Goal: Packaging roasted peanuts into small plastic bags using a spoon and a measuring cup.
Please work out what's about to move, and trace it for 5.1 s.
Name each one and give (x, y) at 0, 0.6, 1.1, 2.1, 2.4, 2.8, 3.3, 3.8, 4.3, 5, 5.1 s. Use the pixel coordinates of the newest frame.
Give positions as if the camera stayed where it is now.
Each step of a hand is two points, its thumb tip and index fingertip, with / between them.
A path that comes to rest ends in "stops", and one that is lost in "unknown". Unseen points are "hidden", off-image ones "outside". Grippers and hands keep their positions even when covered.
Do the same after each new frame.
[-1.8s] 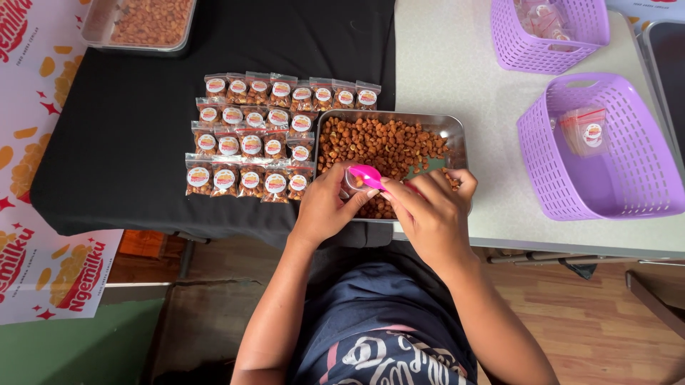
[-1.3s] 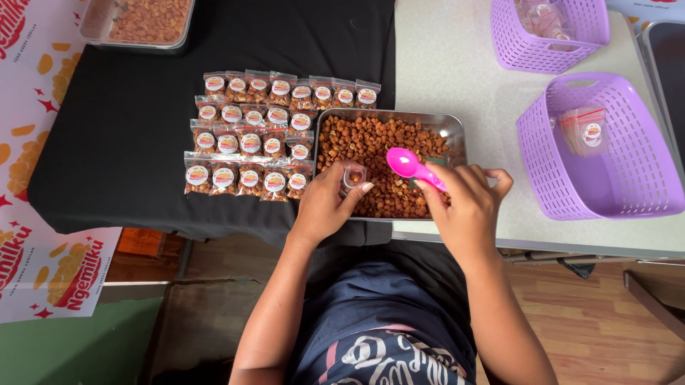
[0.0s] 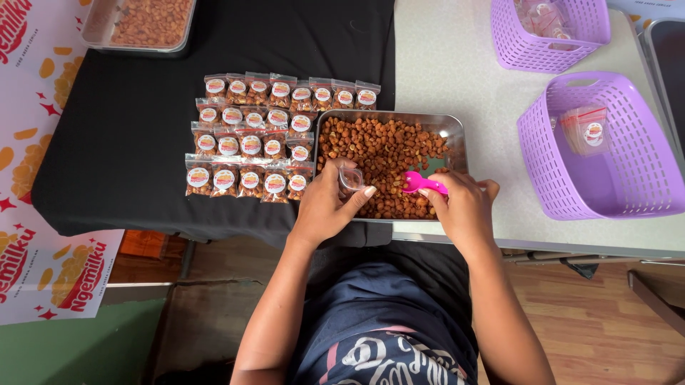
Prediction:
pink plastic measuring spoon: (424, 184) (429, 184) (421, 177) (384, 180) (373, 180) (376, 182) (429, 177) (449, 185) (421, 179) (427, 184) (427, 184)
left hand: (373, 191)/(353, 168) (372, 191)/(352, 167) (374, 192)/(355, 173) (379, 193)/(356, 181) (375, 196)/(355, 175) (371, 197)/(359, 174) (366, 191)/(359, 174) (367, 187)/(361, 179) (369, 192)/(360, 187) (369, 197)/(362, 197) (369, 195)/(363, 196)
right hand: (426, 190)/(427, 180) (432, 190)/(436, 181) (427, 185)/(432, 172) (395, 190)/(395, 176) (389, 189)/(384, 185) (389, 191)/(388, 182) (434, 188)/(444, 177) (454, 197)/(463, 187) (403, 198)/(413, 183) (369, 200)/(368, 193) (368, 199)/(368, 193)

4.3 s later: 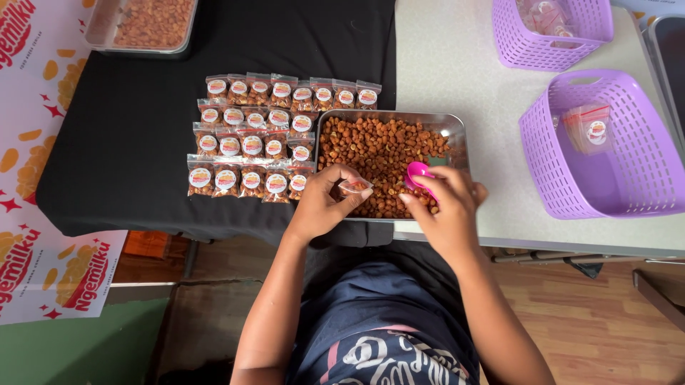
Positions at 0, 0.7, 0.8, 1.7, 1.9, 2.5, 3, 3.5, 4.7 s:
small clear zip bag with round label: (354, 187) (356, 188) (357, 188) (356, 190) (360, 190) (364, 197) (366, 190) (366, 197) (364, 197)
left hand: (370, 191)/(361, 186) (370, 196)/(363, 196) (370, 194)/(364, 194) (366, 188)/(366, 185) (368, 188)/(370, 183) (364, 181)/(372, 181) (369, 191)/(371, 168) (366, 189)/(370, 189) (375, 205)/(374, 179)
right hand: (404, 196)/(414, 181) (370, 198)/(370, 192) (369, 198)/(369, 192) (364, 190)/(362, 193) (373, 186)/(367, 191) (367, 192)/(368, 187) (373, 190)/(376, 183) (369, 196)/(371, 190) (371, 199)/(373, 194)

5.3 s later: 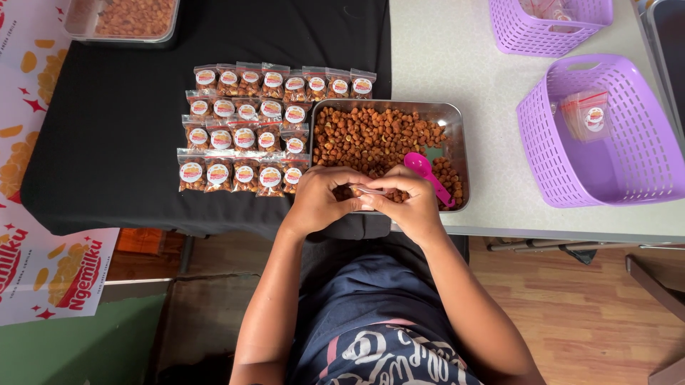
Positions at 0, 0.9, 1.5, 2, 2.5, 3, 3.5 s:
left hand: (373, 202)/(374, 179) (373, 195)/(374, 175) (368, 184)/(370, 176) (369, 184)/(369, 185) (366, 182)/(370, 183) (369, 187)/(374, 181) (371, 195)/(373, 169)

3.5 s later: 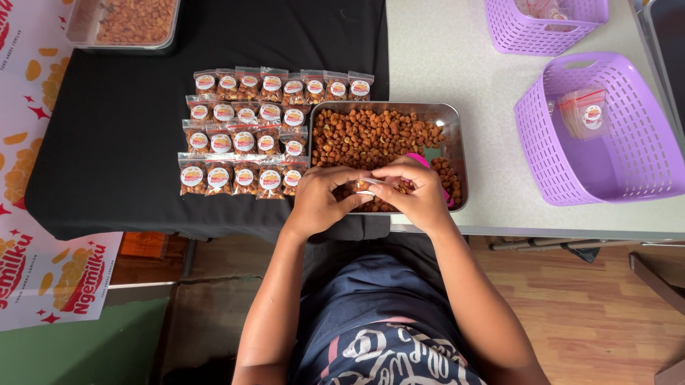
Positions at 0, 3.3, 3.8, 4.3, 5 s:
pink plastic measuring spoon: (423, 164) (426, 161) (431, 172) (433, 170) (449, 157)
small clear zip bag with round label: (364, 188) (390, 80) stops
right hand: (370, 187)/(371, 177) (420, 158)/(423, 146) (418, 164)/(419, 153) (417, 166)/(418, 155) (569, 119)/(577, 112)

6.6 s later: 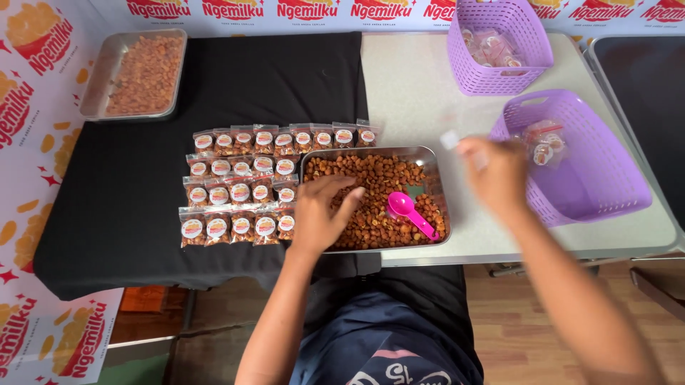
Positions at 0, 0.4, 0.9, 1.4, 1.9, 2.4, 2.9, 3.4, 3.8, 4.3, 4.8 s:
small clear zip bag with round label: (456, 143) (363, 203) (365, 207) (369, 213) (357, 217) (357, 218) (359, 217) (355, 224) stops
left hand: (362, 190)/(356, 183) (362, 199)/(362, 187) (367, 207)/(357, 191) (377, 224)/(365, 198) (376, 221)/(365, 198) (378, 229)/(365, 197) (370, 232)/(371, 202) (369, 243)/(371, 207) (370, 244)/(372, 211) (370, 246)/(373, 210) (372, 253)/(371, 209)
right hand: (473, 152)/(464, 152) (380, 209)/(376, 207) (376, 216)/(379, 194) (374, 223)/(378, 201) (369, 228)/(363, 220) (372, 223)/(363, 221) (370, 232)/(360, 222) (370, 234)/(363, 232) (373, 234)/(371, 239) (378, 234)/(370, 238) (382, 233)/(358, 230)

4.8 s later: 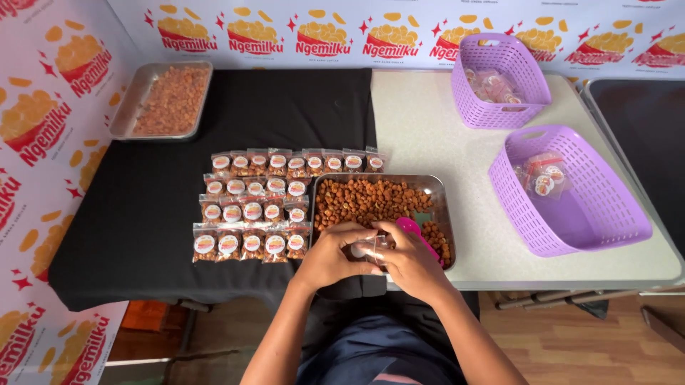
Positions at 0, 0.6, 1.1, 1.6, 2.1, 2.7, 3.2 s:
pink plastic measuring spoon: (416, 233) (416, 233) (416, 233) (416, 233) (407, 240) (410, 232) (424, 219)
small clear zip bag with round label: (367, 247) (363, 244) (362, 240) (360, 236) stops
left hand: (380, 272)/(379, 229) (378, 259)/(377, 229) (378, 253)/(375, 228) (375, 249)/(368, 224) (371, 243)/(365, 221) stops
right hand: (389, 254)/(366, 250) (382, 252)/(371, 250) (382, 248)/(391, 252) (436, 241)/(442, 238) (429, 250)/(436, 248) (427, 240)/(432, 238) (443, 217)/(443, 214)

